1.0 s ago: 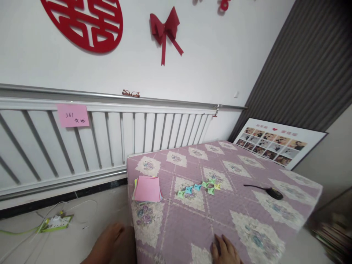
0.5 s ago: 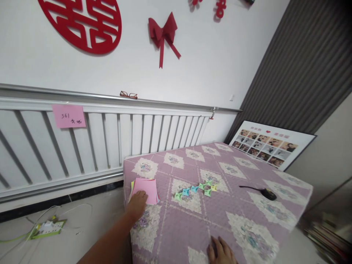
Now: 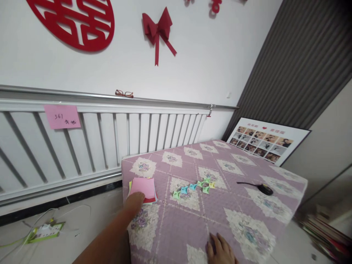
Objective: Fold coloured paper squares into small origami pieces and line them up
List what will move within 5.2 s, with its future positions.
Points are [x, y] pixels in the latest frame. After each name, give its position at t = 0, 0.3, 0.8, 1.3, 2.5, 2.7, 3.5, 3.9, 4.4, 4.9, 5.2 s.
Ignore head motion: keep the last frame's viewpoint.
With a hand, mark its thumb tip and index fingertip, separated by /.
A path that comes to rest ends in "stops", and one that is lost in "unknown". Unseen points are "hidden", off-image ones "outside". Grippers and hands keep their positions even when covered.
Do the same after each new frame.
pink paper square: [144, 187] [143, 186] [172, 246] [175, 259] [176, 256] [176, 254] [179, 256] [177, 254] stops
right hand: [211, 243]/[212, 235] [211, 243]/[211, 235] [210, 245]/[211, 236] outside [192, 262]/[191, 257] stops

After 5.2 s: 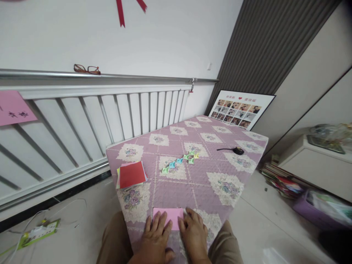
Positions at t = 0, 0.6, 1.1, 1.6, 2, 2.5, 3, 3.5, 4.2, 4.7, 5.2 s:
pink paper square: [169, 218] [168, 218] [168, 219] [167, 217] [168, 216] [168, 219] [167, 216] [167, 217] [168, 217] [168, 217] [163, 226]
right hand: [182, 218]/[182, 216] [182, 218]/[182, 215] [182, 218]/[185, 216] [174, 227]/[170, 216] [169, 231]/[164, 223] [180, 240]/[176, 228] [166, 233]/[163, 230] [167, 231]/[162, 224] [170, 231]/[163, 223] [171, 230]/[165, 228] [172, 235]/[165, 230]

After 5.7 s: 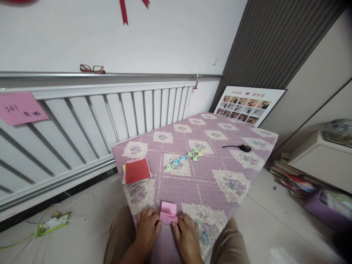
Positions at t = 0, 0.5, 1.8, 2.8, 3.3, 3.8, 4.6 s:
left hand: [159, 220]/[160, 223] [161, 213]/[160, 218] [164, 218]/[171, 212] [164, 217]/[166, 205] [159, 222]/[163, 204] [157, 222]/[160, 200] [156, 227]/[162, 224]
right hand: [176, 222]/[174, 221] [176, 216]/[178, 222] [176, 215]/[178, 218] [174, 219]/[175, 220] [177, 216]/[176, 203] [176, 217]/[174, 211] [170, 225]/[169, 224]

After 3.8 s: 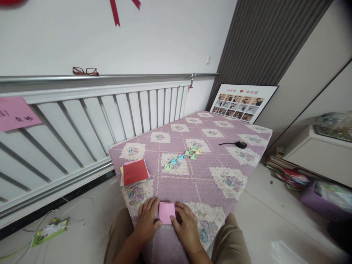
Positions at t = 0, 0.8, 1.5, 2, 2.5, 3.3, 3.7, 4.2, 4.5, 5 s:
left hand: [156, 222]/[158, 200] [155, 227]/[161, 224] [154, 221]/[154, 225] [154, 217]/[152, 222] [154, 217]/[151, 221] [163, 223]/[167, 221] [157, 228]/[163, 223] [147, 228]/[154, 224] [150, 228]/[154, 224] [159, 220]/[161, 218]
right hand: [174, 216]/[173, 210] [169, 225]/[168, 224] [169, 222]/[172, 225] [170, 220]/[173, 223] [170, 220]/[173, 224] [172, 220]/[171, 220] [167, 227]/[163, 224] [174, 230]/[169, 225] [175, 229]/[170, 226] [176, 228]/[171, 226]

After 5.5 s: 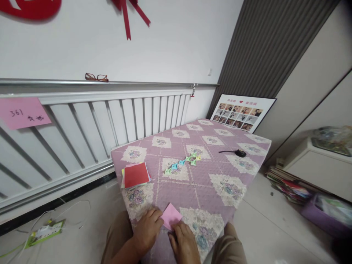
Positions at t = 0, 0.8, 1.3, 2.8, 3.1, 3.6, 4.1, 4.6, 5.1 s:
left hand: [161, 222]/[163, 223] [151, 218]/[154, 208] [159, 227]/[165, 221] [158, 220]/[158, 222] [158, 218]/[157, 221] [159, 217]/[156, 220] [158, 217]/[155, 219] [165, 232]/[171, 224] [166, 246]/[171, 226]
right hand: [173, 232]/[171, 225] [173, 219]/[174, 229] [169, 220]/[171, 230] [172, 228]/[172, 232] [172, 226]/[173, 231] [173, 225]/[174, 228] [174, 226]/[174, 226] [176, 227]/[174, 227] [177, 228]/[174, 231]

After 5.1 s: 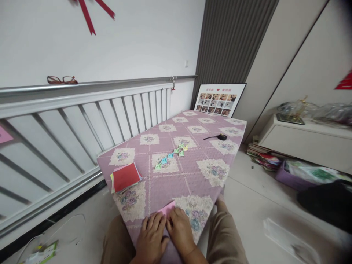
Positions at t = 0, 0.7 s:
right hand: [171, 218]/[169, 221] [174, 224]/[170, 225]

